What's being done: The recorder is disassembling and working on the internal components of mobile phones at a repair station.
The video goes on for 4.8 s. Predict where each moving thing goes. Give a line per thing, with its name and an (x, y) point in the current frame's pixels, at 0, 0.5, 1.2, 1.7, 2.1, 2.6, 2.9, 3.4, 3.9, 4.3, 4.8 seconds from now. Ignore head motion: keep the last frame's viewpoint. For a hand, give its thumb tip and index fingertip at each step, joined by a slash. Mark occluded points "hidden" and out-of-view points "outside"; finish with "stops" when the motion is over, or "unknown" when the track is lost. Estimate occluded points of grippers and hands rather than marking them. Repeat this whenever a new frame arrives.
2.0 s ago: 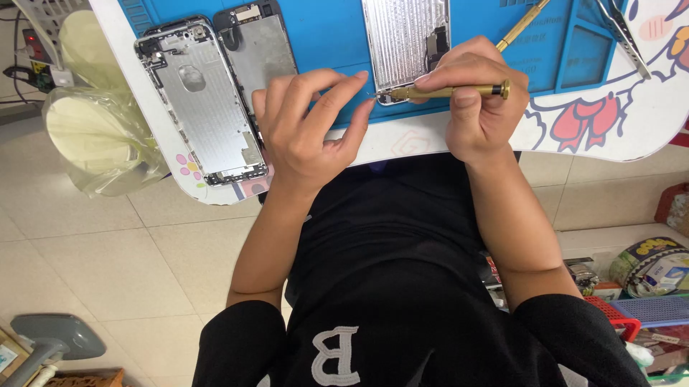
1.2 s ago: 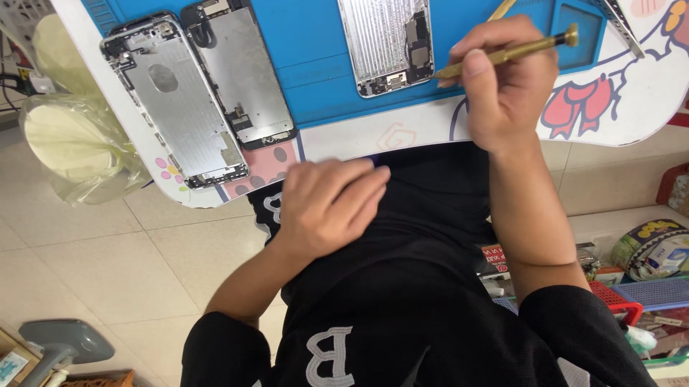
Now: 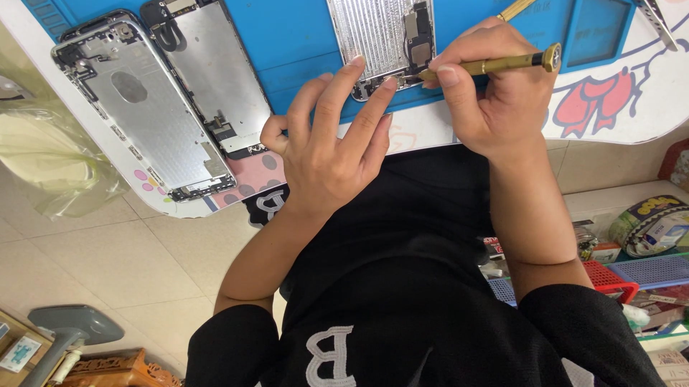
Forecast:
gold precision screwdriver with black collar: (484, 68) (484, 67) (440, 93) (417, 94) (410, 98) (438, 100) (431, 91) (440, 101) (448, 88) (525, 35) (422, 102)
left hand: (381, 114)/(387, 78) (381, 113)/(387, 77) (381, 115)/(387, 80) (378, 116)/(385, 83) (378, 117)/(387, 84) (380, 119)/(386, 88) (377, 121)/(383, 90) (377, 122)/(384, 89) (379, 121)/(385, 88) (389, 134)/(382, 111) (353, 223)/(341, 224)
right hand: (443, 61)/(446, 65) (441, 61)/(445, 68) (430, 101)/(432, 62) (414, 103)/(469, 86) (407, 103)/(438, 77) (411, 93)/(456, 103) (401, 88)/(466, 105) (431, 102)/(458, 98) (425, 93)/(468, 82) (523, 58)/(529, 51) (402, 103)/(416, 90)

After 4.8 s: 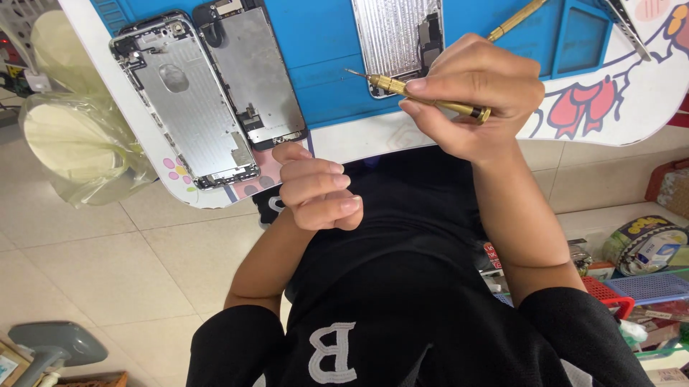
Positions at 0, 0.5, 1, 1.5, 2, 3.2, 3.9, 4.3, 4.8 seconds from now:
gold precision screwdriver with black collar: (422, 95) (402, 99) (428, 98) (428, 95) (429, 96) (430, 93) (451, 82) (504, 75) (483, 72)
left hand: (357, 204)/(347, 203) (376, 192)/(367, 192) (368, 106)/(340, 80) (362, 100)/(344, 95) (363, 101)/(344, 100) (363, 104)/(345, 100) (360, 106)/(344, 84) (348, 97)/(346, 85) (351, 95)/(350, 82)
right hand: (404, 96)/(417, 83) (378, 96)/(388, 87) (411, 93)/(415, 83) (417, 90)/(421, 79) (415, 92)/(420, 84) (414, 90)/(420, 82) (439, 80)/(442, 68) (499, 74)/(492, 61) (466, 63)/(463, 65)

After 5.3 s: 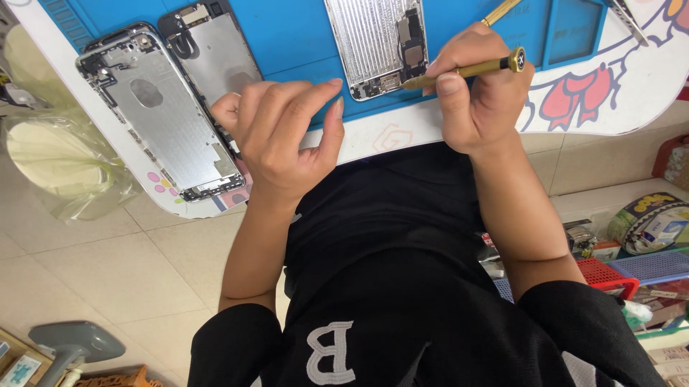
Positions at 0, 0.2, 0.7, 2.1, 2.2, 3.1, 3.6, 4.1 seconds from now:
gold precision screwdriver with black collar: (463, 73) (457, 77) (434, 94) (417, 119) (418, 118) (416, 110) (468, 64) (445, 82)
left hand: (338, 98)/(335, 87) (351, 105)/(337, 87) (367, 116)/(345, 85) (352, 106)/(337, 118) (353, 106)/(337, 121) (354, 108)/(335, 114) (354, 121)/(350, 97) (358, 117)/(364, 84)
right hand: (441, 71)/(440, 66) (436, 76)/(437, 68) (416, 95)/(418, 84) (391, 130)/(401, 111) (390, 130)/(400, 109) (390, 123)/(399, 103) (451, 73)/(447, 53) (418, 90)/(425, 66)

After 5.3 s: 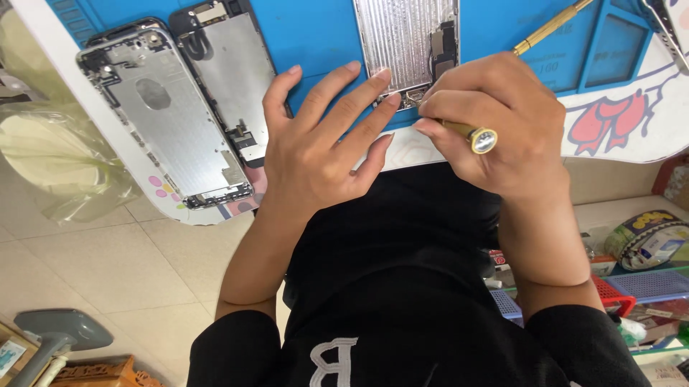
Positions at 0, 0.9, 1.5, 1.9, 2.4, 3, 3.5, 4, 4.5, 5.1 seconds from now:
gold precision screwdriver with black collar: (456, 127) (415, 124) (430, 120) (443, 112) (486, 66) outside outside (451, 53) (437, 130) (429, 131)
left hand: (383, 135)/(393, 102) (382, 140)/(388, 110) (383, 141)/(389, 111) (385, 141)/(391, 114) (380, 146)/(388, 117) (371, 159)/(392, 122) (368, 156)/(384, 120) (350, 155)/(305, 135) (368, 167)/(340, 131) (366, 156)/(346, 141)
right hand: (409, 119)/(431, 104) (427, 139)/(450, 112) (423, 129)/(464, 120) (420, 119)/(457, 109) (476, 55)/(465, 35) outside outside (469, 26)/(437, 40) (455, 107)/(427, 121) (440, 113)/(417, 119)

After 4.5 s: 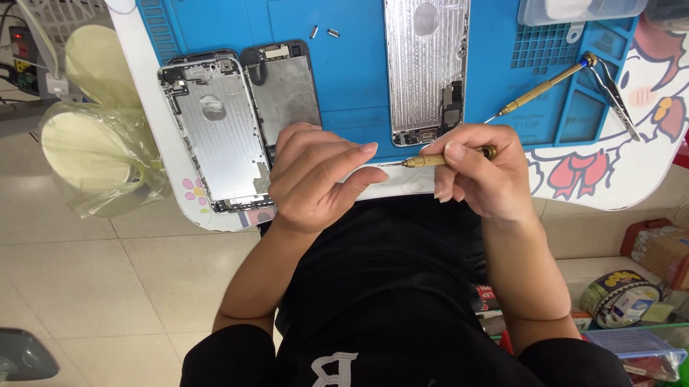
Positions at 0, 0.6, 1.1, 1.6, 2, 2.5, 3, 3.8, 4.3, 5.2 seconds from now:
gold precision screwdriver with black collar: (439, 159) (434, 159) (483, 162) (478, 153) (475, 153) (472, 153) (539, 139) (496, 126) (488, 123) (450, 115)
left hand: (389, 178)/(372, 146) (388, 169)/(374, 156) (400, 170)/(391, 163) (404, 165)/(395, 158) (401, 165)/(396, 160) (399, 165)/(394, 160) (412, 175)/(405, 145) (417, 173)/(413, 135) (416, 173)/(413, 139) (406, 173)/(404, 144)
right hand: (455, 142)/(431, 151) (444, 145)/(424, 149) (478, 166)/(487, 156) (487, 158)/(473, 147) (477, 160)/(467, 147) (474, 158)/(463, 145) (538, 150)/(524, 127) (480, 129)/(478, 112) (452, 118)/(472, 111) (469, 120)/(499, 118)

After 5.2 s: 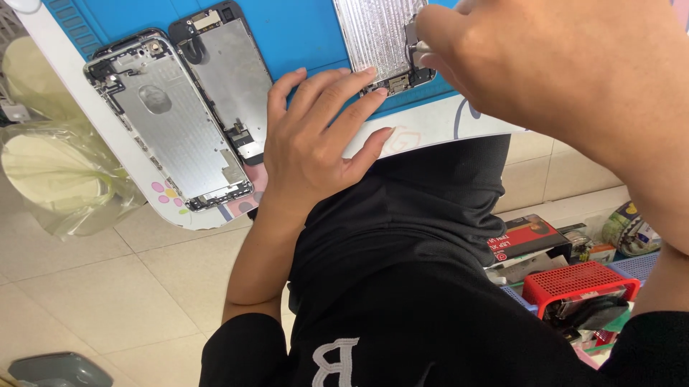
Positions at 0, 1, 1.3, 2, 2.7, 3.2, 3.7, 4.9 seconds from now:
gold precision screwdriver with black collar: (422, 46) (443, 33) (446, 38) (506, 22) (434, 77) (425, 25) (425, 25) (436, 15)
left hand: (387, 127)/(379, 93) (388, 129)/(378, 96) (388, 127)/(377, 96) (380, 121)/(374, 94) (362, 124)/(353, 113) outside outside unknown
right hand: (445, 48)/(479, 36) (451, 46)/(489, 9) (471, 51)/(489, 34) (532, 25)/(520, 26) (421, 63)/(438, 69) (443, 7)/(445, 15) (441, 9)/(443, 16) (455, 1)/(456, 0)

